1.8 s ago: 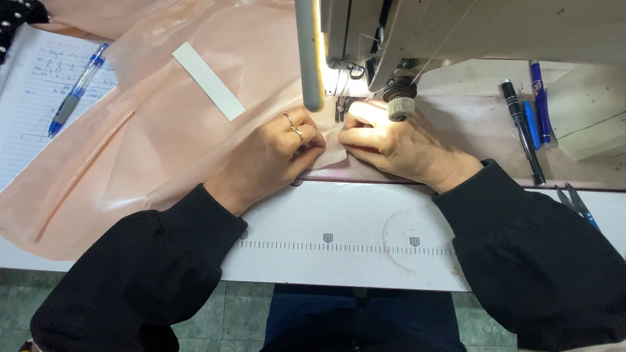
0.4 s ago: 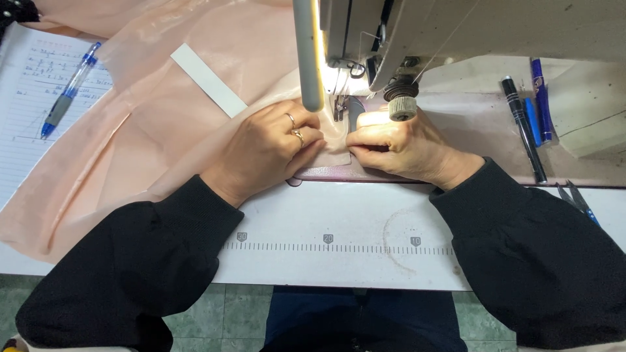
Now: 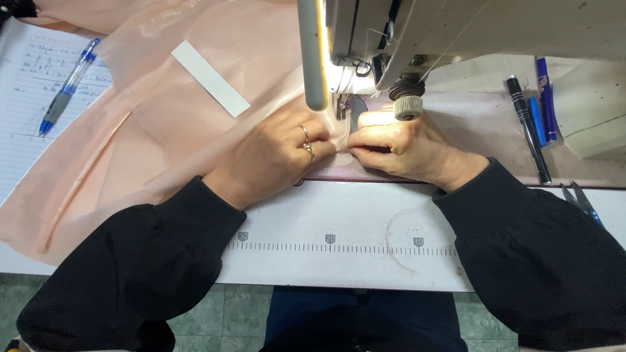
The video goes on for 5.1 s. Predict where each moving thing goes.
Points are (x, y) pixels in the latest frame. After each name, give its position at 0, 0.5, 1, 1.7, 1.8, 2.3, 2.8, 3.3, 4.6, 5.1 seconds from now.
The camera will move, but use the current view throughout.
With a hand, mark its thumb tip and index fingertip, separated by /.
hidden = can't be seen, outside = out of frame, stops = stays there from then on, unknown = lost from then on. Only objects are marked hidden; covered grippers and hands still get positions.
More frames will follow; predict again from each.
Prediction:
left hand: (333, 146)/(325, 150) (331, 149)/(322, 150) (337, 153)/(325, 155) (335, 147)/(327, 142) (332, 142)/(327, 140) (337, 147)/(322, 155) (331, 153)/(333, 152) (335, 154)/(328, 155) (323, 165)/(332, 153) (333, 163)/(335, 154)
right hand: (351, 147)/(354, 153) (348, 149)/(354, 156) (354, 149)/(360, 157) (353, 153)/(359, 156) (354, 154)/(360, 156) (359, 155)/(358, 158) (366, 153)/(354, 158) (366, 149)/(352, 154) (361, 151)/(354, 154) (351, 150)/(358, 152)

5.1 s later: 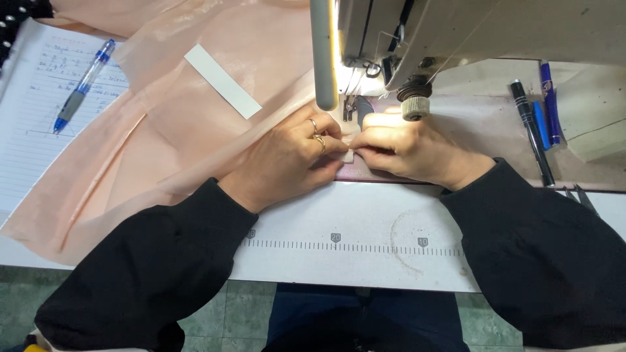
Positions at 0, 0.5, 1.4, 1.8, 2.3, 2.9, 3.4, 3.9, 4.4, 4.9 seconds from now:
left hand: (339, 163)/(341, 153) (341, 148)/(339, 145) (343, 140)/(340, 140) (343, 140)/(338, 142) (340, 138)/(336, 139) (341, 139)/(336, 142) (342, 137)/(336, 141) (343, 139)/(337, 140) (343, 138)/(339, 141) (339, 144)/(335, 145)
right hand: (357, 150)/(363, 152) (359, 147)/(366, 148) (358, 139)/(358, 134) (350, 136)/(348, 139) (352, 135)/(350, 138) (349, 136)/(349, 139) (355, 138)/(354, 134) (353, 137)/(349, 137) (352, 137)/(350, 140) (353, 142)/(351, 145)

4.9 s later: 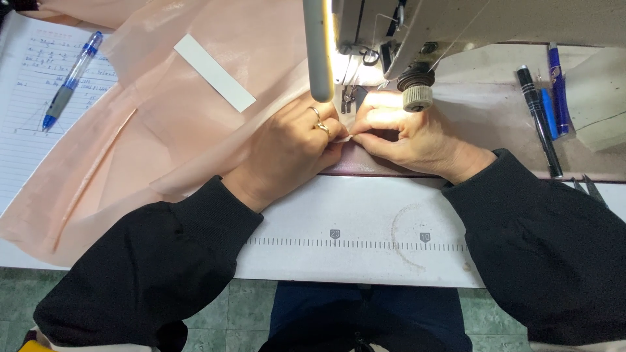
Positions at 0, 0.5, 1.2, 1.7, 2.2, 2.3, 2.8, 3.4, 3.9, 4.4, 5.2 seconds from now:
left hand: (337, 137)/(332, 138) (340, 138)/(337, 137) (337, 136)/(337, 134) (350, 145)/(333, 152) (342, 142)/(333, 148) (342, 141)/(335, 147) (334, 143)/(332, 142) (330, 129)/(326, 132) (331, 134)/(329, 135) (340, 139)/(336, 147) (337, 141)/(332, 149)
right hand: (352, 134)/(350, 138) (351, 131)/(353, 138) (351, 133)/(352, 139) (377, 124)/(377, 126) (372, 122)/(368, 127) (371, 121)/(365, 125) (364, 119)/(357, 120) (363, 122)/(362, 117) (358, 120)/(356, 116) (367, 129)/(372, 134) (354, 148)/(357, 147)

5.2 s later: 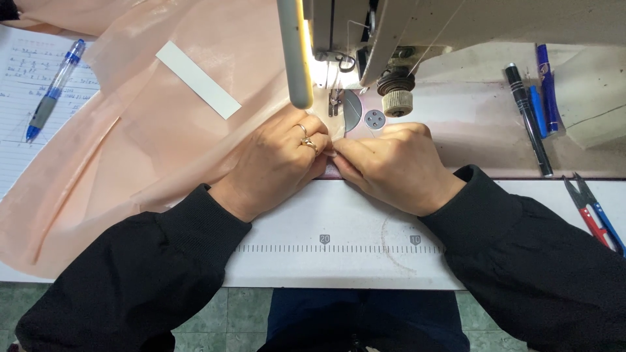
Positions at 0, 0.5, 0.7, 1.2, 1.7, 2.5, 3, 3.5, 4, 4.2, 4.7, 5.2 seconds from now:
left hand: (323, 144)/(318, 152) (320, 148)/(316, 149) (317, 149)/(315, 149) (320, 143)/(316, 148) (323, 142)/(319, 148) (320, 148)/(318, 150) (326, 158)/(321, 151) (317, 122)/(307, 135) (330, 130)/(318, 131) (331, 141)/(329, 138) (317, 127)/(304, 134) (313, 127)/(303, 145)
right hand: (340, 151)/(344, 150) (343, 153)/(340, 152) (342, 152)/(340, 155) (334, 146)/(355, 156) (337, 144)/(354, 163) (338, 150)/(357, 171) (352, 149)/(355, 174) (350, 153)/(339, 157) (350, 149)/(339, 154) (352, 150)/(341, 156) (360, 149)/(359, 179) (348, 151)/(349, 166)

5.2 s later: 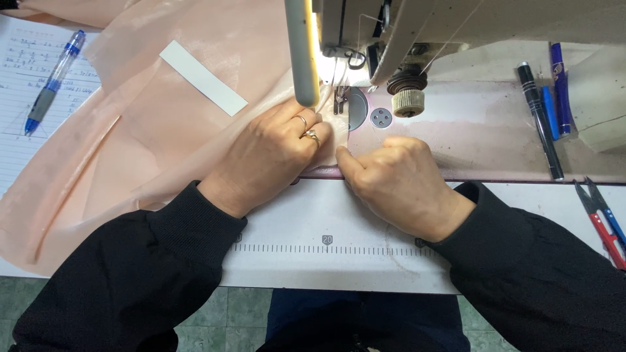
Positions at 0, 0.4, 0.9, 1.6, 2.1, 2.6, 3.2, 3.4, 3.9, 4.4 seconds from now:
left hand: (317, 126)/(307, 144) (329, 127)/(313, 138) (330, 139)/(328, 139) (333, 136)/(327, 140) (332, 134)/(328, 138) stops
right hand: (353, 151)/(353, 166) (366, 161)/(350, 160) (365, 165)/(345, 153) (363, 177)/(345, 157) (357, 170)/(347, 155) (361, 170)/(346, 158) (367, 171)/(344, 157) (369, 170)/(343, 159) (361, 165)/(345, 162) (365, 164)/(346, 165)

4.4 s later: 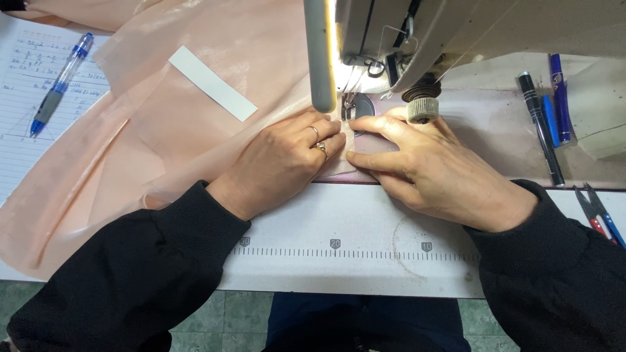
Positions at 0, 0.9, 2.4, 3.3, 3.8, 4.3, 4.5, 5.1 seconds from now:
white paper strip: (213, 83) (213, 83) (345, 167) (336, 155) stops
left hand: (344, 138)/(337, 143) (337, 144)/(334, 145) (339, 160)/(340, 159) (336, 142)/(322, 163) (332, 143)/(325, 160) (337, 168)/(328, 159) (332, 152)/(330, 152) (327, 141)/(322, 156)
right hand: (374, 170)/(354, 171) (377, 172)/(357, 173) (389, 177)/(366, 180) (369, 173)/(355, 172) (368, 174)/(351, 169) (367, 173)/(348, 166) (378, 169)/(349, 167) (375, 170)/(349, 165)

